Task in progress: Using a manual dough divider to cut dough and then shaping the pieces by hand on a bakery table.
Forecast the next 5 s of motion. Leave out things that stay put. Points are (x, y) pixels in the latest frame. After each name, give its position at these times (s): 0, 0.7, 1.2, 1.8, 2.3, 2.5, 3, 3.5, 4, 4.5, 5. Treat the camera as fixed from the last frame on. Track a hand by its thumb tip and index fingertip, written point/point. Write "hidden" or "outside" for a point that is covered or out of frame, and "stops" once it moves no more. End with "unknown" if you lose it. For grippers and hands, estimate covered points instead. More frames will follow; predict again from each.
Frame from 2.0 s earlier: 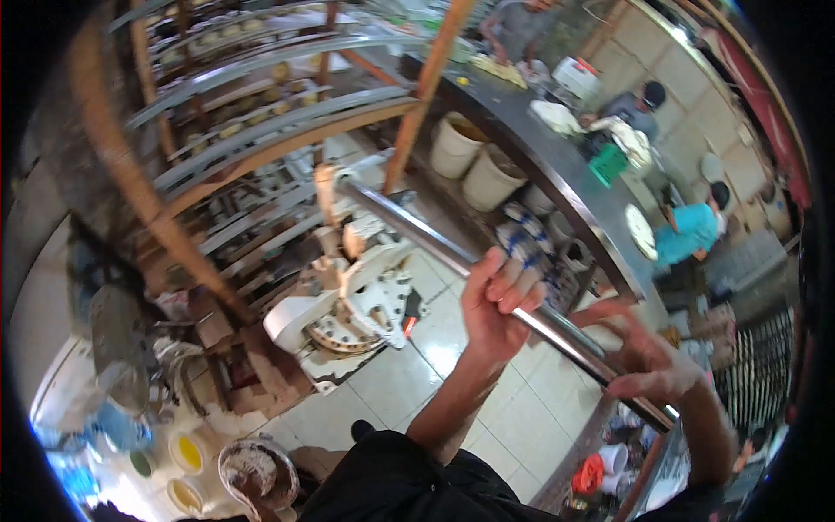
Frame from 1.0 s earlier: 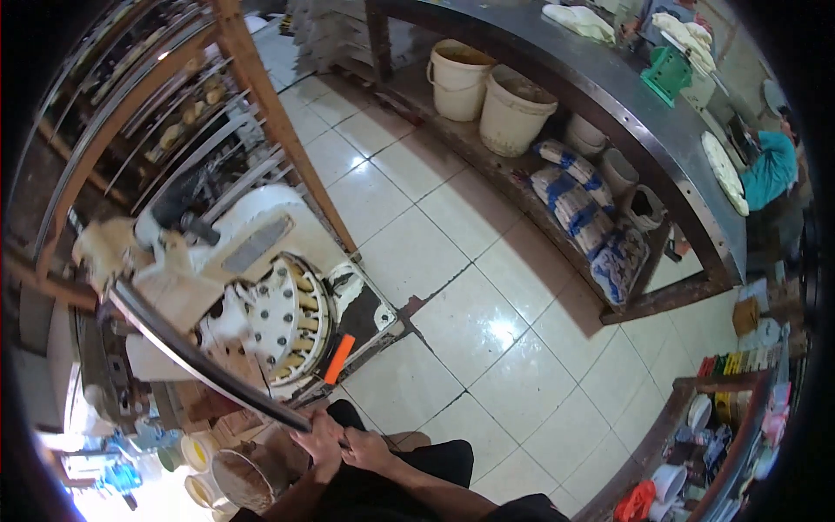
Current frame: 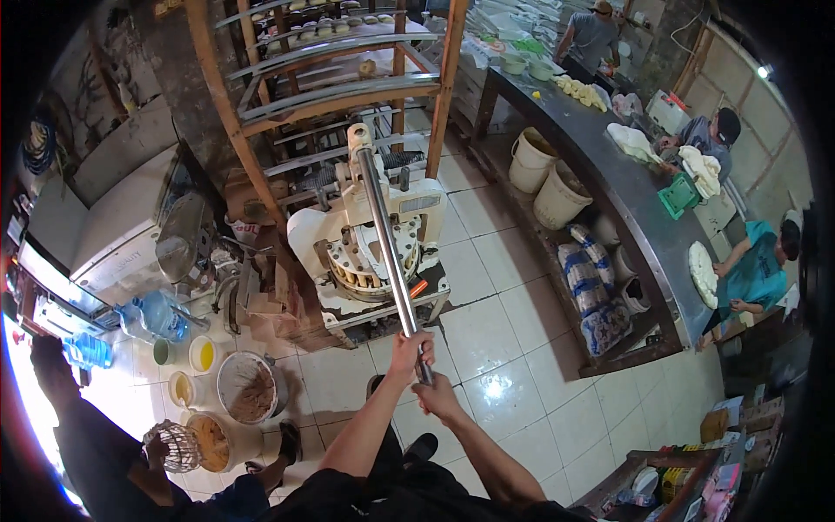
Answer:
long steel lever of the dough divider: (393, 268) (421, 61) (349, 60) (408, 104) (345, 60) (333, 51) (291, 73) stops
round metal pan with orange handle: (374, 264) (374, 264) (374, 264) (374, 264) (374, 264) (374, 264) (377, 271) (379, 272) (381, 282) (380, 279) (378, 285)
left hand: (431, 334)/(426, 340) (413, 43)/(389, 11) outside (454, 64)/(431, 44) outside outside (289, 186)/(276, 173) (309, 429)/(311, 431) (328, 412)/(329, 413) (322, 417)/(322, 419) (325, 402)/(327, 404)
right hand: (413, 383)/(418, 388) outside outside (428, 347)/(435, 343) (424, 312)/(427, 312) (409, 325)/(411, 324) (410, 298)/(408, 301) (410, 298)/(406, 302) (403, 317)/(399, 319) (406, 314)/(403, 316) (400, 326)/(398, 327)

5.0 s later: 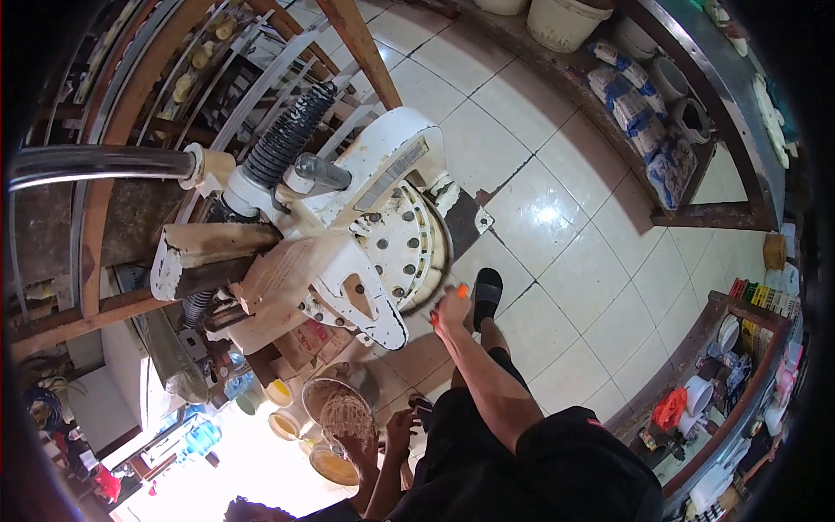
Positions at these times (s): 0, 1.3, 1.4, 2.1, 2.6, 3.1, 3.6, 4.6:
round metal pan with orange handle: (394, 261) (754, 187) (774, 156) hidden hidden hidden hidden hidden
round of dough cut into segments: (428, 268) (686, 190) (710, 165) (726, 94) (707, 54) (720, 59) (731, 64) (731, 64)
left hand: (410, 414)/(412, 410) (673, 170)/(671, 176) (692, 149)/(688, 161) (706, 62)/(702, 83) (682, 25)/(684, 45) (722, 25)/(733, 51) (713, 36)/(702, 37) outside
right hand: (447, 288)/(446, 291) (775, 238)/(775, 251) unknown

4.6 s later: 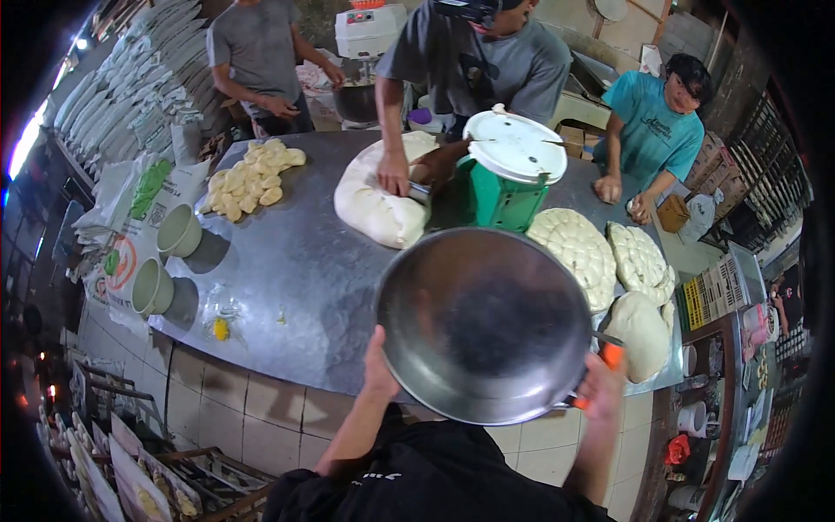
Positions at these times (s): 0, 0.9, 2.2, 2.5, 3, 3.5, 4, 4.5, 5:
round metal pan with orange handle: (483, 326) (340, 312) stops
large lump of pale dough: (638, 335) (638, 335) (550, 344) (376, 306) (329, 306) (336, 310) (338, 309) stops
left hand: (393, 330)/(405, 317) (451, 314)/(448, 293) (531, 347)/(518, 325) (321, 314)/(331, 297) (335, 313)/(319, 293) (357, 314)/(352, 285) (366, 274)/(368, 259) (378, 289)/(380, 266) (333, 290)/(325, 273)
right hand: (588, 355)/(602, 358) (669, 310)/(691, 301) (592, 349)/(568, 342) (441, 282)/(411, 281) (338, 318)/(328, 293) (356, 366)/(349, 357) (363, 334)/(355, 325) (354, 326)/(342, 309) (366, 304)/(362, 282)

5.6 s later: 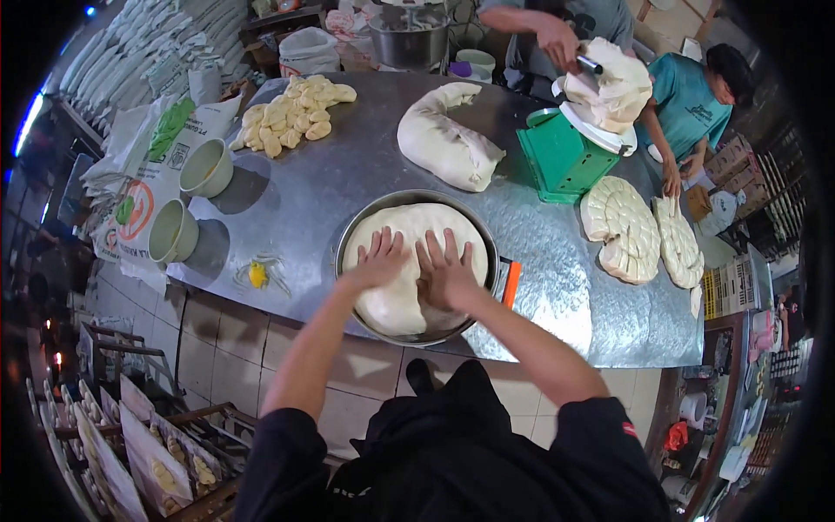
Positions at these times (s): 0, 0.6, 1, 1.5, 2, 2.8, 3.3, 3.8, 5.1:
round metal pan with orange handle: (417, 268) (417, 268) (428, 265) (486, 380) (497, 510) outside outside outside outside
large lump of pale dough: (415, 266) (428, 266) (428, 265) (484, 378) (498, 511) outside hidden hidden hidden
left hand: (378, 243)/(379, 232) (431, 269)/(414, 241) (415, 223)/(411, 216) (445, 430)/(443, 414) outside outside outside unknown
right hand: (424, 276)/(414, 242) (489, 233)/(491, 208) (501, 269)/(503, 275) (562, 339)/(567, 345) (533, 475)/(540, 473) outside unknown

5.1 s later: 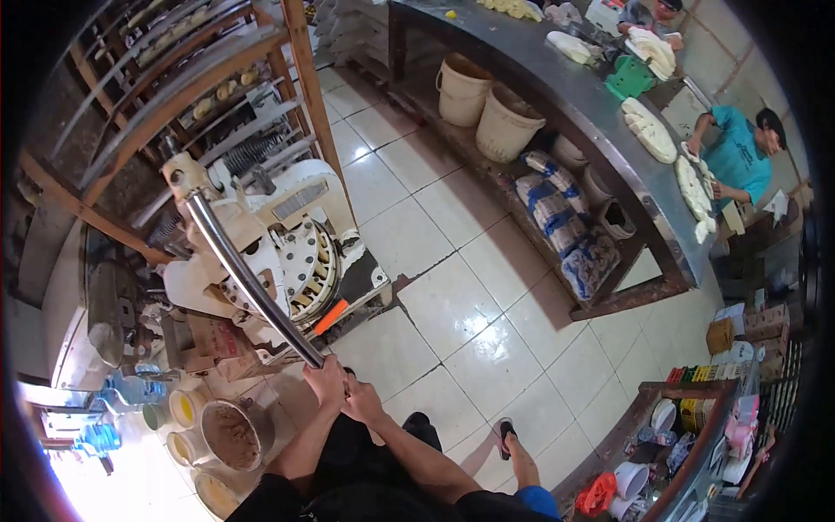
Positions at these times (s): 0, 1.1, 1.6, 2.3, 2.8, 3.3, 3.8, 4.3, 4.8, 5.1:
long steel lever of the dough divider: (258, 295) (198, 330) hidden hidden (110, 28) (133, 44) (144, 89) stops
round metal pan with orange handle: (290, 281) (290, 281) (290, 281) (290, 281) (290, 281) (307, 277) (312, 278) (315, 296) (380, 339) (504, 302)
large lump of pale dough: hidden hidden hidden hidden hidden hidden hidden (343, 315) (378, 349) (487, 314)
left hand: (332, 355)/(333, 367) (151, 397)/(188, 446) unknown
right hand: (336, 394)/(343, 381) outside unknown

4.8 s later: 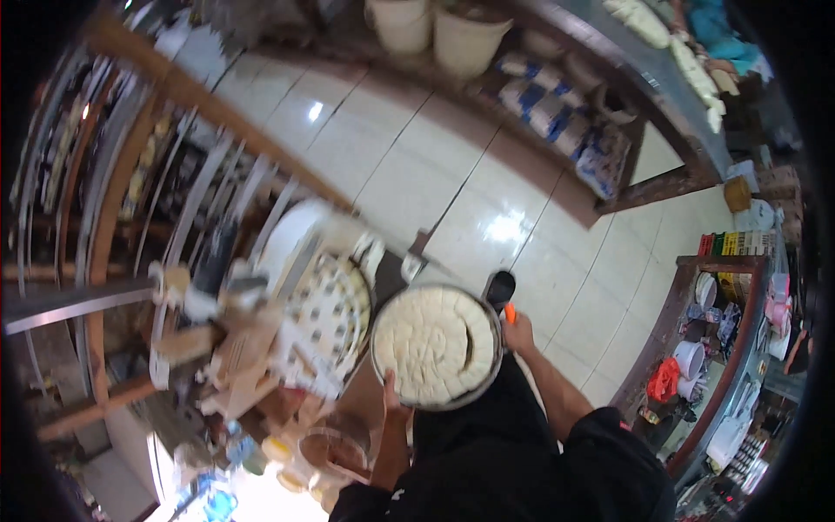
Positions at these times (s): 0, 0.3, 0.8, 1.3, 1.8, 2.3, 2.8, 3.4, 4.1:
round metal pan with orange handle: (436, 346) (543, 275) (642, 35) outside outside outside hidden hidden outside
large lump of pale dough: (433, 346) (529, 279) (629, 51) outside outside outside outside outside hidden
left hand: (389, 371)/(405, 359) (461, 302)/(472, 296) (534, 107)/(542, 119) outside/(508, 10) outside outside outside outside outside
right hand: (504, 319)/(506, 321) (587, 274)/(591, 279) (685, 64)/(692, 72) outside outside outside outside unknown

